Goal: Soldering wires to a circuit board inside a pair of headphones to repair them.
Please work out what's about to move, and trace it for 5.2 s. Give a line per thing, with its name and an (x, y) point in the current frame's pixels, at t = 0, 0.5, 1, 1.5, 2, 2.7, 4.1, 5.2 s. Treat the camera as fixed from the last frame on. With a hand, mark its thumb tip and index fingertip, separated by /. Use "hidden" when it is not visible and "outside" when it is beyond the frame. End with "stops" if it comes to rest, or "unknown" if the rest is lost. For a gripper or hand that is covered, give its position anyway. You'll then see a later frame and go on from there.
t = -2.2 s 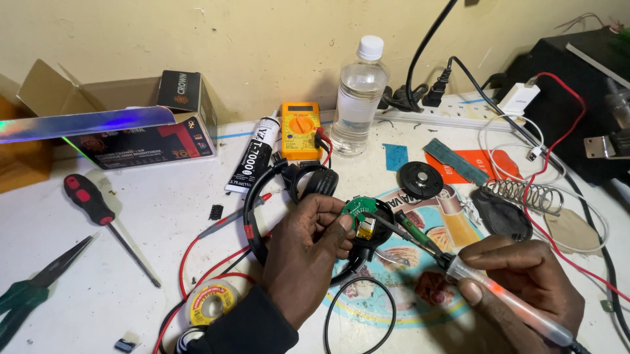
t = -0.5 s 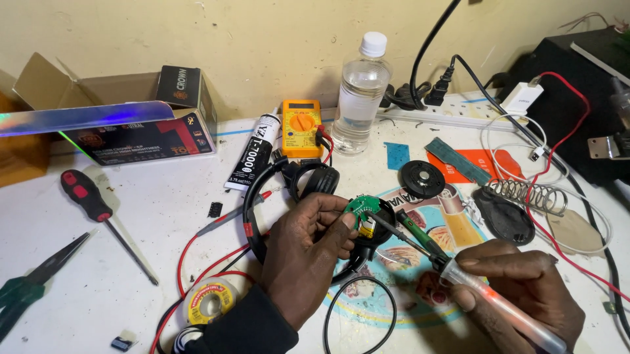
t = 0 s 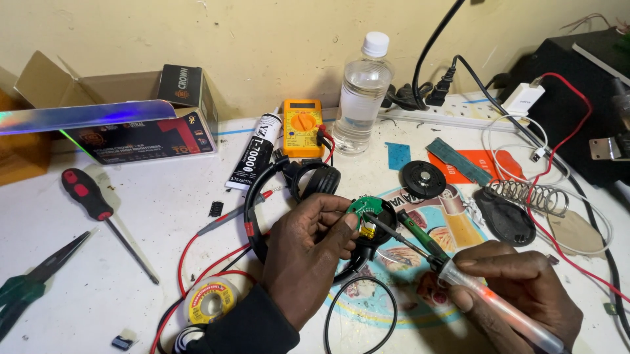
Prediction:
soldering iron: (470, 285) (469, 285) (469, 283) (470, 285) (473, 286) (468, 288) (473, 286) (485, 284)

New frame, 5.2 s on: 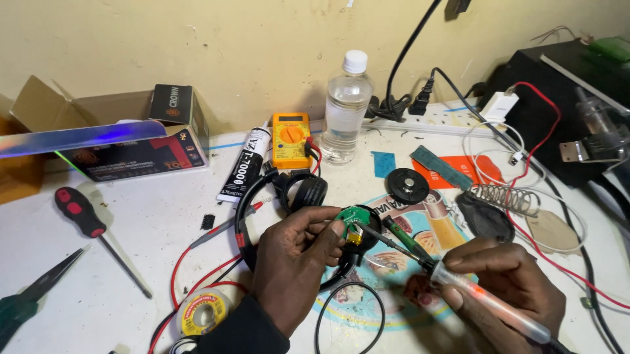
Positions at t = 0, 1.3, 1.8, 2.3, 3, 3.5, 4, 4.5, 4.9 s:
soldering iron: (460, 283) (502, 280) (481, 281) outside outside (608, 299) (565, 317) (581, 316) (504, 264)
small green circuit board: (353, 217) (315, 220) (316, 219) (326, 263) (331, 258) (335, 255) (335, 255) (335, 255) (340, 252)
black headphones: (299, 213) (299, 213) (299, 213) (299, 213) (299, 213) (299, 213) (299, 213) (299, 213) (298, 247)
teal sandpaper strip: (441, 167) (441, 167) (441, 167) (441, 167) (455, 140) (459, 243) (455, 242) (457, 244) (427, 254)
left hand: (341, 226)/(344, 211) (306, 234)/(307, 235) (307, 234)/(307, 231) (375, 248)/(373, 224) (423, 150)/(428, 150) (443, 252)/(451, 241) (434, 258)/(435, 245) (442, 257)/(458, 243) (341, 263)/(328, 245)
right hand: (444, 291)/(457, 267) (482, 275)/(483, 257) (466, 281)/(471, 263) outside outside (583, 282)/(593, 291) (540, 308)/(545, 311) (573, 296)/(584, 311) (494, 278)/(495, 251)

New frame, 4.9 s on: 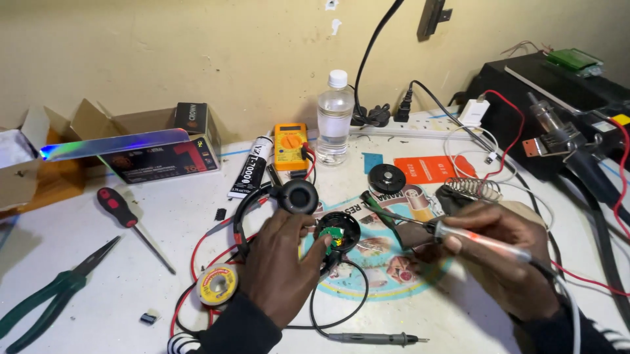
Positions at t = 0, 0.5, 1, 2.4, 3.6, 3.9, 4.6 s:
soldering iron: (458, 234) (418, 210) (414, 213) stops
small green circuit board: (332, 237) (335, 226) (330, 224) (327, 224) (328, 223) (327, 221) (318, 212)
left hand: (328, 239)/(318, 226) (328, 227)/(328, 216) (321, 220)/(321, 217) (318, 221)/(320, 214) (319, 219)/(321, 211) (317, 216)/(320, 208) (311, 208)/(310, 202)
right hand: (450, 245)/(451, 224) (422, 215)/(416, 207) (422, 223)/(421, 209) (415, 227)/(412, 214) (417, 222)/(412, 212) stops

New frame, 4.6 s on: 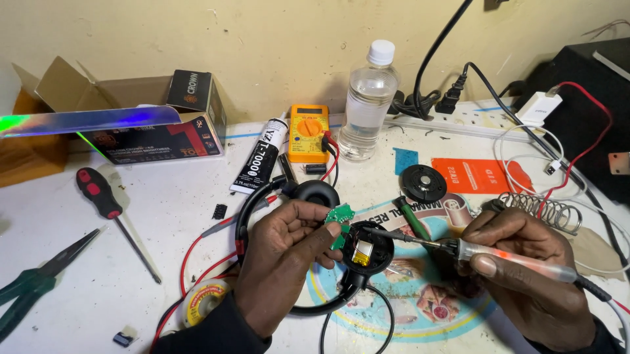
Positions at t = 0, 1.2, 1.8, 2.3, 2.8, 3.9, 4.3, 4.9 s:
left hand: (336, 225)/(334, 213) (335, 222)/(335, 208) (336, 223)/(335, 209) (340, 227)/(340, 209) (344, 238)/(349, 211) (345, 233)/(345, 217) (343, 228)/(330, 226) (337, 220)/(327, 224)

